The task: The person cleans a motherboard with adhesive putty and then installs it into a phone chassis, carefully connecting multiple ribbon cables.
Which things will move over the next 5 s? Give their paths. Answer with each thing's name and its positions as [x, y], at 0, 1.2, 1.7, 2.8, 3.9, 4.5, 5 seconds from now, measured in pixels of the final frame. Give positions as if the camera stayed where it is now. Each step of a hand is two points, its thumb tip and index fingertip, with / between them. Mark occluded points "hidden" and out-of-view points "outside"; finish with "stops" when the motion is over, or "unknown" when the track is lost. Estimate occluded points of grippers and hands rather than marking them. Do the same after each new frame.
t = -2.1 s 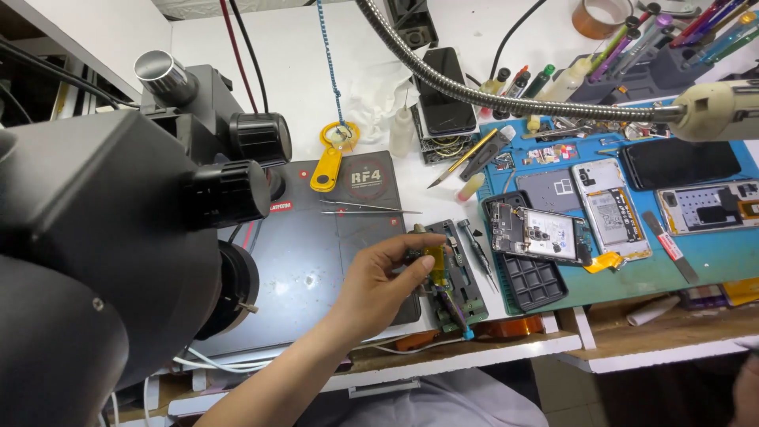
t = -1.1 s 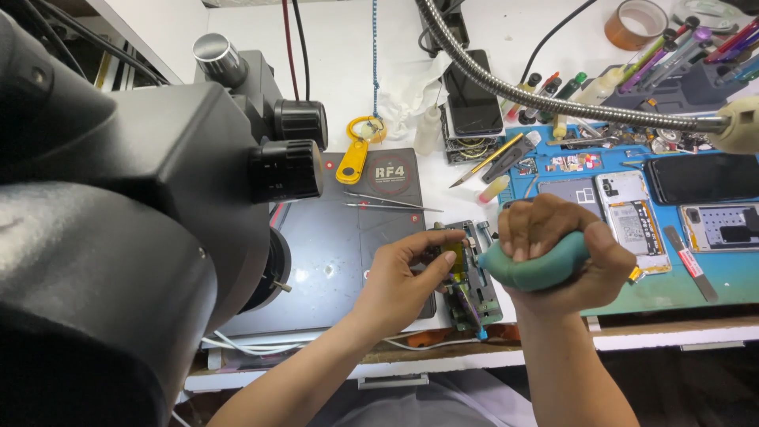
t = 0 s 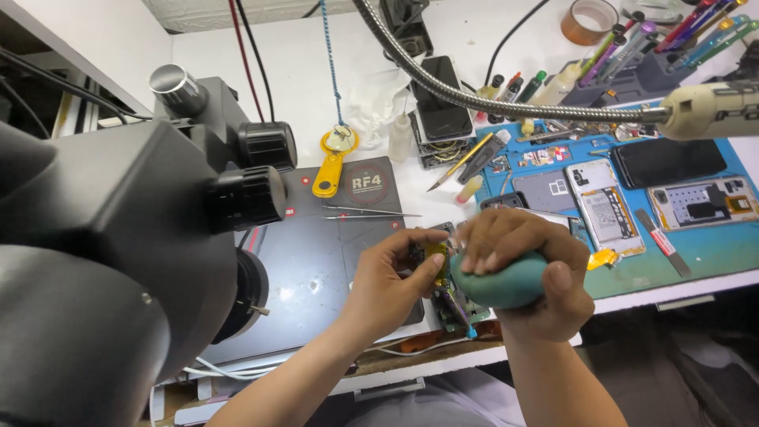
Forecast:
phone motherboard with yellow tape: [436, 259] [390, 237] [404, 226] [425, 233] [422, 241] [572, 184] [671, 213]
teal rubber air blower: [503, 279] [599, 106] [618, 97] stops
left hand: [441, 256]/[448, 240] [396, 245]/[386, 217] [405, 237]/[387, 199] [420, 246]/[408, 210] [416, 245]/[405, 211] [572, 182]/[568, 155] [677, 208]/[681, 182]
right hand: [545, 266]/[491, 270] [614, 122]/[595, 89] [703, 186]/[711, 160] [542, 246]/[539, 209] [537, 245]/[538, 225] [582, 208]/[594, 190] [673, 234]/[693, 220]

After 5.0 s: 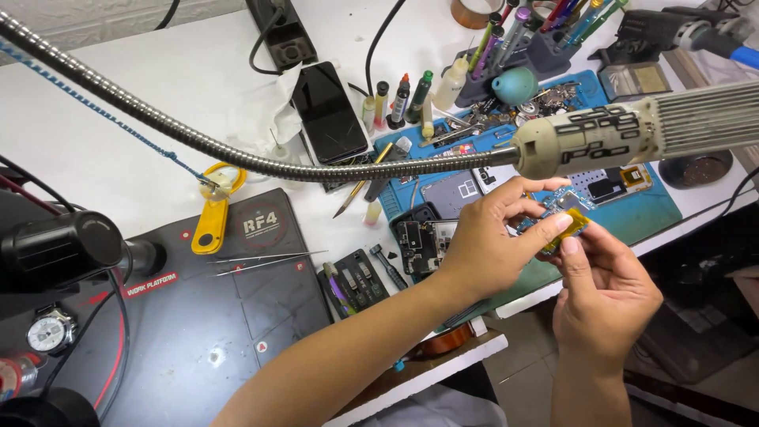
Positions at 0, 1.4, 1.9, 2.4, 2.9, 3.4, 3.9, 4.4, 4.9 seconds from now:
phone motherboard with yellow tape: [563, 219] [277, 320] [281, 327] [279, 330] [268, 334] [275, 336] stops
iridescent purple cleaning brush: [338, 292] [341, 326] [321, 333] [334, 328] [308, 340] [327, 326] [319, 319] [321, 318] [325, 317]
left hand: [564, 220]/[566, 188] [279, 326]/[271, 297] [282, 333]/[277, 305] [283, 335]/[254, 276] [275, 336]/[214, 268] [275, 341]/[211, 264] [280, 345]/[216, 259] [280, 339]/[211, 259] [276, 338]/[205, 259]
right hand: [569, 238]/[585, 220] [374, 344]/[369, 308] [359, 343]/[347, 310] [377, 334]/[369, 303] [353, 337]/[337, 315] [366, 331]/[355, 308] [359, 322]/[340, 304] [365, 319]/[348, 302] [367, 319]/[350, 299]

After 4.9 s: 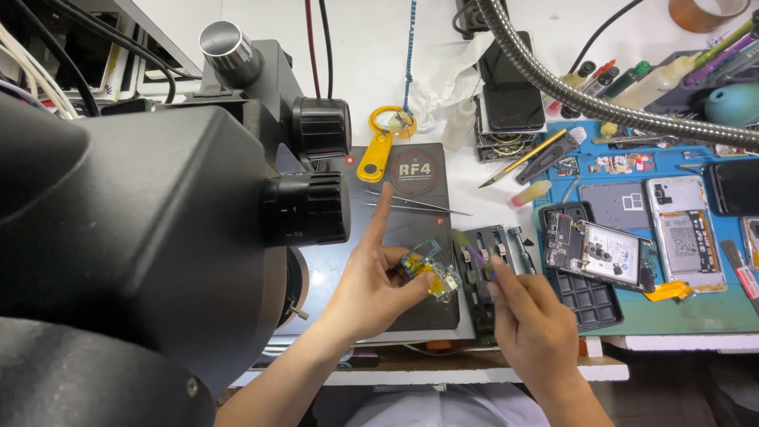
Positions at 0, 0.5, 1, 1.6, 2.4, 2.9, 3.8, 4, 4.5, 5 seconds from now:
phone motherboard with yellow tape: [428, 270] [425, 259] [424, 263] [418, 260] [407, 237] [414, 247] [424, 263] [409, 252] [425, 265] [424, 249]
iridescent purple cleaning brush: [486, 270] [471, 273] [474, 269] [494, 259] [496, 287] [487, 262] [481, 260] [463, 306] [470, 285] [516, 254]
left hand: [429, 274]/[382, 184] [430, 265]/[366, 186] [428, 268]/[370, 193] [421, 264]/[367, 202] [405, 243]/[397, 240] [415, 250]/[393, 260] [421, 263]/[401, 260] [411, 252]/[390, 251] [423, 262]/[403, 263] [424, 255]/[403, 256]
right hand: [498, 292]/[495, 266] [485, 296]/[487, 269] [486, 293]/[488, 265] [497, 282]/[502, 257] [504, 309]/[511, 285] [494, 295]/[500, 271] [488, 290]/[493, 264] [473, 328]/[479, 298] [475, 310]/[479, 283] [525, 294]/[532, 254]

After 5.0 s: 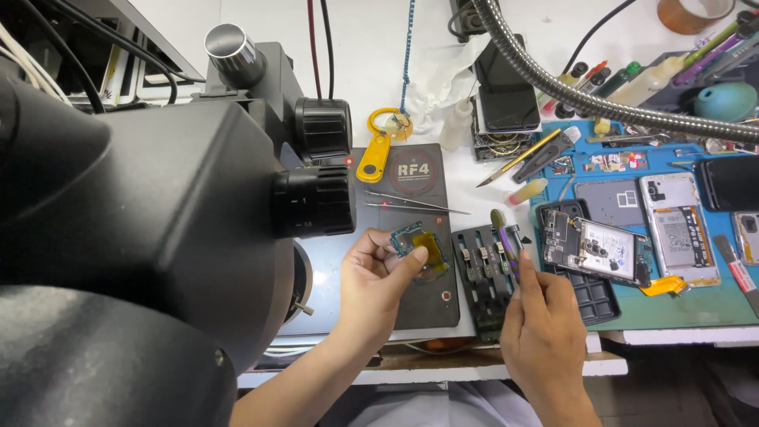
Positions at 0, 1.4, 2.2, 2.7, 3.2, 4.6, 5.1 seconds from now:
phone motherboard with yellow tape: [421, 248] [496, 263] [498, 245] [515, 247] [529, 269] [544, 270] [544, 268]
iridescent purple cleaning brush: [511, 251] [541, 291] stops
black triple-lens camera module: [595, 249] [595, 249] [595, 249] [598, 262] [551, 274] [559, 271] [560, 272]
left hand: [421, 254]/[401, 255] [453, 273]/[482, 256] [491, 256]/[476, 216] [509, 256]/[518, 245] [521, 264]/[537, 272] [534, 262]/[547, 264] [536, 263]/[547, 267]
right hand: [521, 291]/[528, 251] [527, 274]/[533, 243] [605, 264]/[625, 217] [599, 272]/[666, 235] [550, 293]/[650, 252] [573, 288]/[692, 249] [568, 288]/[688, 255]

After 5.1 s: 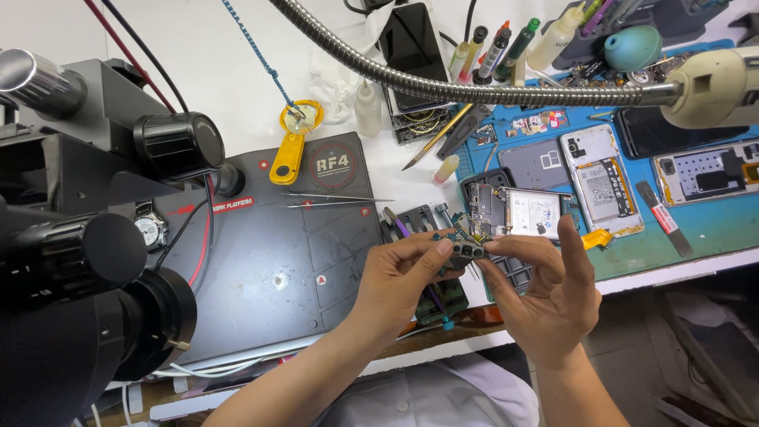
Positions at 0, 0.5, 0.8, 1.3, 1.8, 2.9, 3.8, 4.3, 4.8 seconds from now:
black triple-lens camera module: [468, 251] [491, 240] [485, 239] [483, 243] [477, 243] [479, 245] hidden hidden [477, 251]
left hand: [446, 246]/[461, 247] [445, 249]/[442, 206] [450, 251]/[445, 207] [452, 248]/[448, 210] [456, 252]/[457, 228] [444, 243]/[440, 217] [451, 250]/[432, 207] [454, 251]/[427, 203] [457, 260]/[447, 209]
right hand: [481, 266]/[571, 222] [504, 258]/[598, 204] [500, 253]/[551, 194] [492, 250]/[535, 227] [486, 243]/[529, 225] [503, 239]/[522, 221] [484, 245]/[474, 255] [489, 253]/[477, 255] [496, 250]/[494, 230]

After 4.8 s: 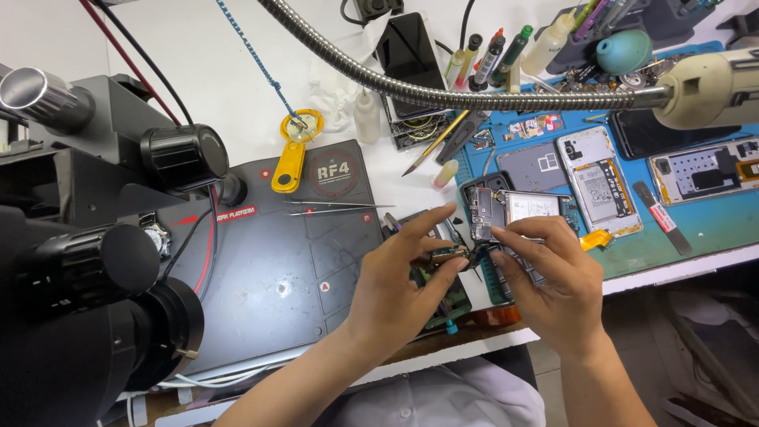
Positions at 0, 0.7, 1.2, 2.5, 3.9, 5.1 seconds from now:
phone motherboard with yellow tape: [448, 255] [457, 269] [484, 272] [451, 251] [479, 257] [478, 268]
black triple-lens camera module: [479, 253] [484, 249] [489, 245] hidden [491, 242] hidden
left hand: [460, 262]/[449, 212] [468, 269]/[470, 235] [484, 305]/[486, 295] [458, 266]/[447, 244] [468, 302]/[469, 301] [470, 276]/[468, 264]
right hand: [498, 251]/[496, 231] [484, 256]/[489, 253] [501, 258]/[521, 235] [486, 270]/[466, 242] [490, 281]/[486, 270] [493, 261]/[488, 246]

